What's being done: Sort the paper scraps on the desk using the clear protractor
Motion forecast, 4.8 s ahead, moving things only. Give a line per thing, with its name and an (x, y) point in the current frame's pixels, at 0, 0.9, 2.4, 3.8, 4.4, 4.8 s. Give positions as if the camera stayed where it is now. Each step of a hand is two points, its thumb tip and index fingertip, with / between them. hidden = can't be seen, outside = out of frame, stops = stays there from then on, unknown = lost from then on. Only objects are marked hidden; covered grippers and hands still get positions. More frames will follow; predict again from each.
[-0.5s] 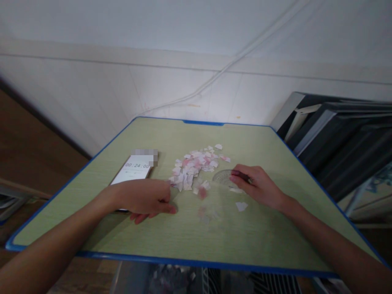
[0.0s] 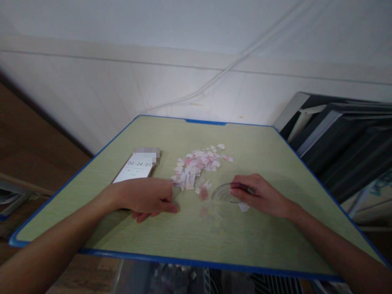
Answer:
clear plastic protractor: (227, 193) (227, 189) (240, 193) (257, 213) (262, 250) (265, 255)
large white paper scrap: (244, 207) (244, 207) (244, 207) (264, 244) (270, 273) (273, 276)
right hand: (229, 189)/(237, 196) (230, 186)/(239, 194) (241, 189)/(253, 195) (252, 212)/(277, 205) (261, 254)/(284, 236) (267, 264)/(290, 243)

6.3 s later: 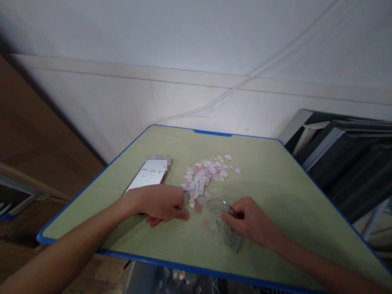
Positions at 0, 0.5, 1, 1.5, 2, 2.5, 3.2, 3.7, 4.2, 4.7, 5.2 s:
clear plastic protractor: (224, 222) (234, 194) (236, 200) (237, 201) (237, 206) (243, 192) (259, 249) (246, 230) (238, 229) (270, 266) (263, 255)
right hand: (223, 216)/(240, 227) (232, 191)/(238, 200) (234, 194)/(234, 200) (235, 195)/(236, 203) (237, 201)/(240, 208) (240, 187)/(245, 195) (253, 244)/(267, 248) (246, 228)/(253, 235) (238, 222)/(243, 234) (267, 260)/(276, 262) (258, 253)/(273, 256)

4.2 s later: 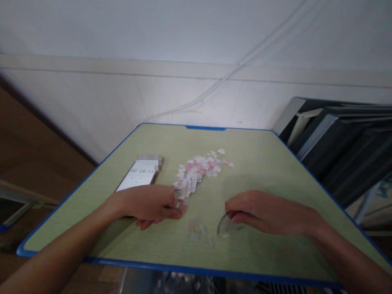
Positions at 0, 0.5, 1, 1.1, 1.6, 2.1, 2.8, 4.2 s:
clear plastic protractor: (233, 224) (266, 258) (258, 248) (245, 234) (223, 195) (220, 187) (201, 195) (214, 207)
pink paper scrap: (183, 208) (183, 208) (183, 208) (183, 208) (183, 208) (183, 208) (191, 219) (192, 224)
left hand: (179, 216)/(157, 223) (179, 216)/(156, 223) (178, 215)/(156, 223) (177, 216)/(155, 224) (163, 217)/(153, 223) (160, 221)/(154, 224) (160, 221)/(152, 225) (129, 135)/(128, 137)
right hand: (232, 217)/(238, 229) (262, 253)/(272, 254) (253, 247)/(269, 249) (243, 230)/(256, 239) (225, 185)/(228, 191) (216, 185)/(218, 186) (203, 194)/(208, 199) (213, 206)/(220, 210)

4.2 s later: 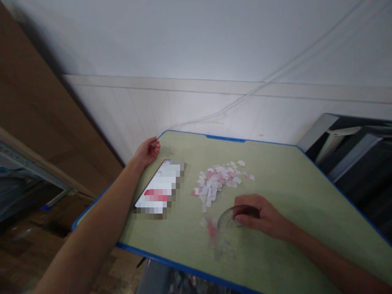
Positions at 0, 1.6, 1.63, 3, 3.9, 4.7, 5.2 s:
clear plastic protractor: (234, 217) (215, 234) (215, 235) (208, 234) (201, 257) (243, 192) (237, 197)
pink paper scrap: (212, 231) (194, 246) (192, 247) hidden hidden hidden hidden
right hand: (233, 216)/(240, 222) (224, 235)/(229, 244) (223, 236)/(228, 245) (216, 234)/(219, 242) (207, 259)/(211, 262) (246, 191)/(251, 198) (243, 194)/(249, 203)

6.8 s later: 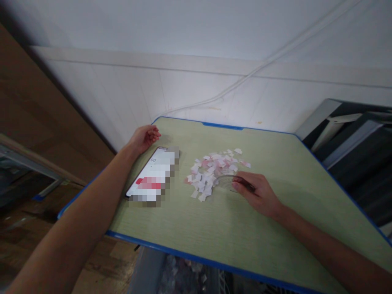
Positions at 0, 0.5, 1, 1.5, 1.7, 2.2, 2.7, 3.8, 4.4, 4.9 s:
clear plastic protractor: (227, 184) (223, 183) (232, 179) (219, 192) (222, 200) (224, 214) (221, 216) (217, 208) stops
right hand: (232, 181)/(241, 192) (230, 181)/(233, 190) (239, 179)/(242, 188) (225, 193)/(222, 195) (228, 199)/(227, 203) (232, 212)/(233, 220) (230, 214)/(229, 219) (222, 207)/(222, 212) stops

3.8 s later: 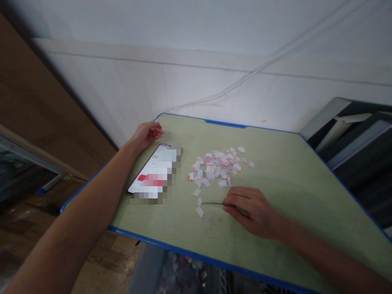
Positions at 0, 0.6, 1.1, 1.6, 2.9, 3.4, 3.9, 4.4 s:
clear plastic protractor: (219, 207) (219, 203) (219, 205) (227, 195) (231, 198) (220, 196) (223, 199) (240, 205)
right hand: (225, 205)/(224, 210) (225, 203)/(225, 209) (225, 202)/(224, 207) (228, 197)/(229, 203) (233, 198)/(234, 206) (225, 195)/(224, 201) (231, 198)/(230, 204) (247, 203)/(251, 213)

